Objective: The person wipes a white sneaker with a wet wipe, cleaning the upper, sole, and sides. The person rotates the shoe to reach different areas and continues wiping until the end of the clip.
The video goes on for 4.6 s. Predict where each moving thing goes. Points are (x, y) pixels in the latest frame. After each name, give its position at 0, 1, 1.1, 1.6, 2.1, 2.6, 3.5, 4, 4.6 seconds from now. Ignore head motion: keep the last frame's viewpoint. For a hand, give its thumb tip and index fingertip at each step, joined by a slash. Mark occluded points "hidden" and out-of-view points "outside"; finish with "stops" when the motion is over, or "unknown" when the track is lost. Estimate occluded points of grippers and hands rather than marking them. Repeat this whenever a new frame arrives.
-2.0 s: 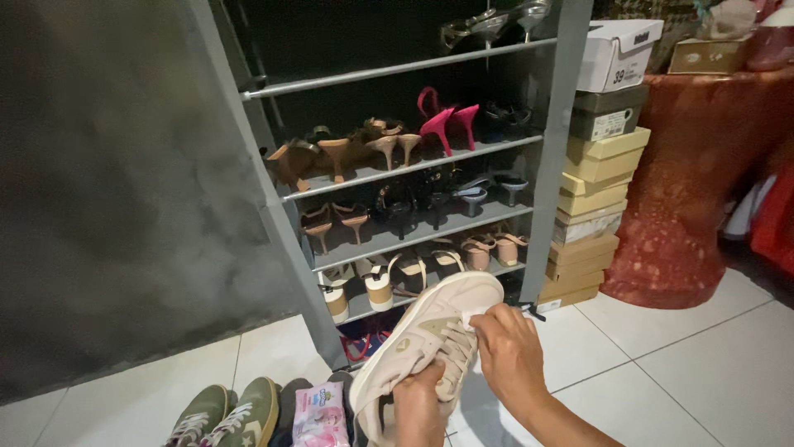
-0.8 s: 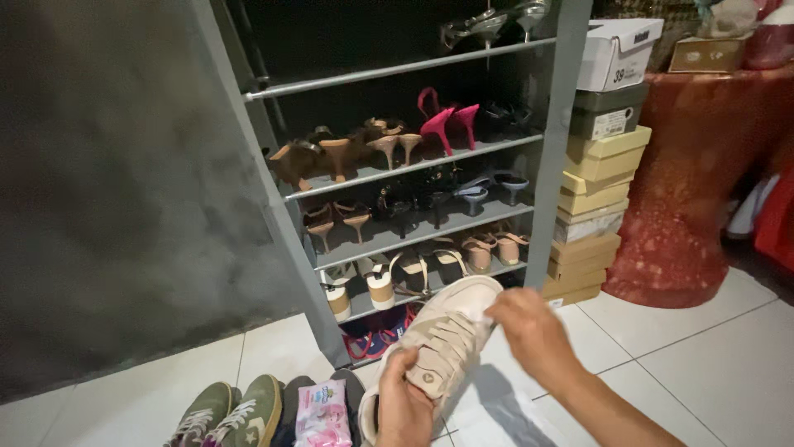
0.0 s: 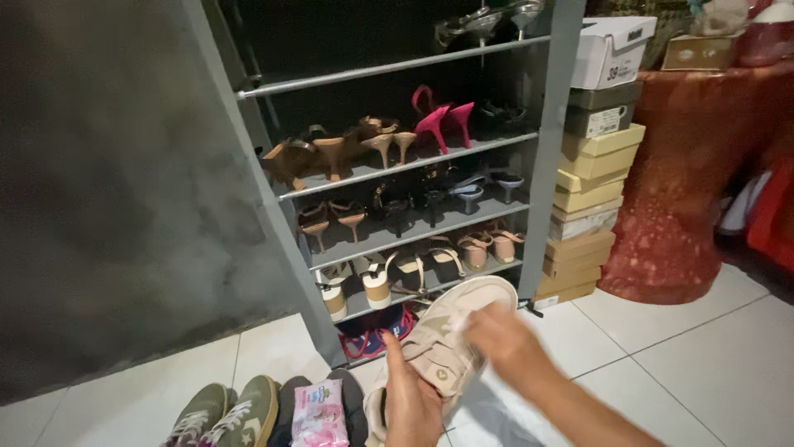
white and beige sneaker: (437, 351) (441, 339) (440, 336) (436, 345) (429, 347) (437, 353) (491, 369) (506, 356) (459, 368)
white wet wipe: (458, 327) (459, 319) (439, 352) (508, 284) (510, 283) (465, 307) (498, 331) (521, 318) (508, 290)
left hand: (384, 336)/(425, 325) (386, 336)/(421, 322) (391, 335)/(423, 323) (414, 341)/(433, 328) (461, 366)/(463, 376) (486, 381)/(472, 392) (501, 396)/(497, 373) (519, 377)/(507, 362) (407, 318)/(431, 318)
right hand: (476, 343)/(468, 337) (475, 343)/(467, 331) (459, 377)/(447, 362) (528, 308)/(511, 291) (515, 320)/(501, 296) (479, 336)/(466, 314) (510, 341)/(488, 326) (520, 330)/(494, 348) (503, 306)/(508, 276)

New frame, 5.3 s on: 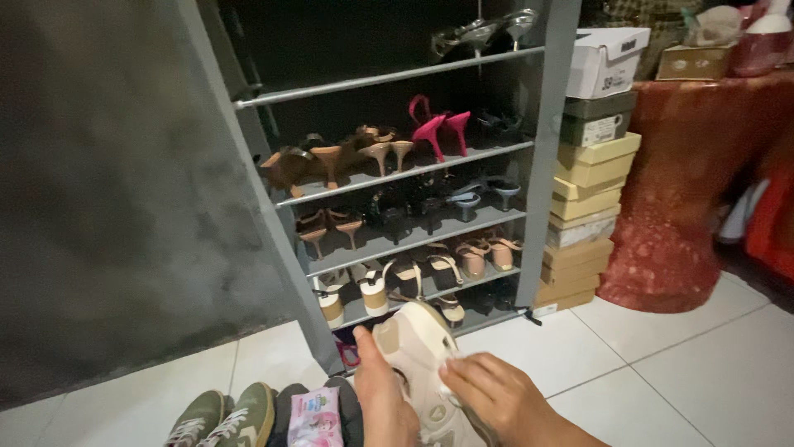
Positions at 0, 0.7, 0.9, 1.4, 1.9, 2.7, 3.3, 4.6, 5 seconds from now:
white and beige sneaker: (426, 375) (447, 397) (452, 400) (439, 391) (420, 368) (444, 356) (427, 365) (433, 367) (439, 365)
white wet wipe: (445, 371) (453, 364) (455, 362) (460, 357) (461, 356) (402, 417) (489, 300) (491, 309) (512, 308)
left hand: (360, 329)/(396, 331) (402, 319)/(429, 340) (398, 321)/(423, 339) (408, 332)/(413, 347) (367, 346)/(378, 347) (380, 356)/(391, 359) (350, 359)/(364, 361) (357, 362)/(364, 355) (365, 358)/(372, 363)
right hand: (463, 397)/(446, 363) (455, 355)/(443, 327) (442, 360)/(437, 324) (465, 360)/(449, 351) (478, 353)/(463, 351) (442, 425)/(428, 412) (513, 318)/(504, 309) (514, 339)/(509, 338) (531, 323)/(522, 310)

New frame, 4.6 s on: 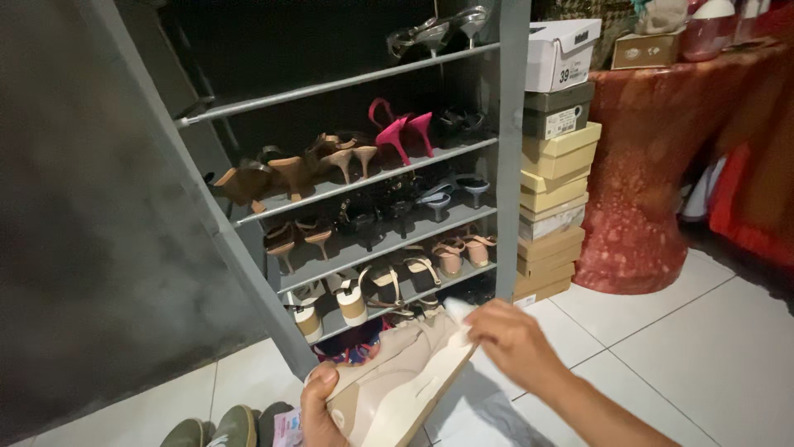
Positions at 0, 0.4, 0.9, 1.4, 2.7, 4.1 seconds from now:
white and beige sneaker: (406, 375) (409, 375) (400, 392) (396, 383) (432, 390) (425, 391)
white wet wipe: (459, 310) (481, 307) (386, 374) (444, 333) (419, 291) (417, 321)
left hand: (326, 379)/(334, 370) (332, 375)/(340, 380) (354, 370)/(363, 374) (334, 367)/(345, 360) (423, 362)/(426, 348) (404, 342)/(412, 349)
right hand: (483, 339)/(478, 338) (500, 320)/(491, 307) (415, 402)/(401, 393) (469, 349)/(458, 344) (441, 316)/(430, 301) (434, 334)/(421, 321)

